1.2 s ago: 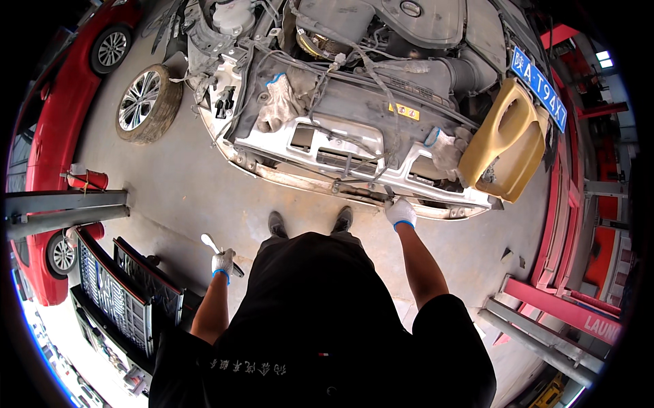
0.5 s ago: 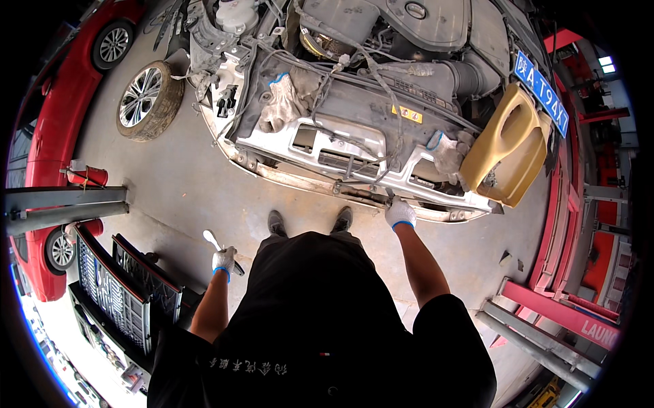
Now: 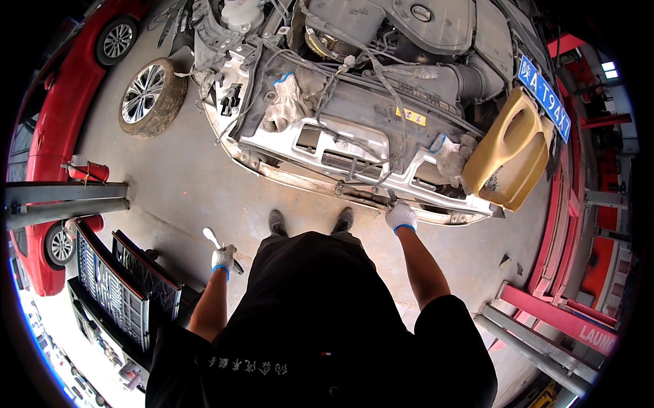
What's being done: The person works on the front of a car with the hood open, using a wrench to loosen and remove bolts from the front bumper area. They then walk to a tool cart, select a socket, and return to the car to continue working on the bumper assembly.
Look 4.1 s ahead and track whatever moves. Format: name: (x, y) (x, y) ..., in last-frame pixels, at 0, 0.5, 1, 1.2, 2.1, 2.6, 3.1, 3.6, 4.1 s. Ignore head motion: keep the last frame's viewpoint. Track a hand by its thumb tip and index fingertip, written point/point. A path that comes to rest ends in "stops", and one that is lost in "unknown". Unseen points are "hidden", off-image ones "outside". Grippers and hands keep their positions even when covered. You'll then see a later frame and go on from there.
right hand: (390, 203)/(397, 209) (389, 205)/(396, 208) (390, 209)/(394, 208) (391, 209)/(393, 207) (387, 202)/(391, 203) (393, 203)/(398, 203) (387, 195)/(392, 196) (384, 193)/(390, 194) (390, 203)/(396, 204)

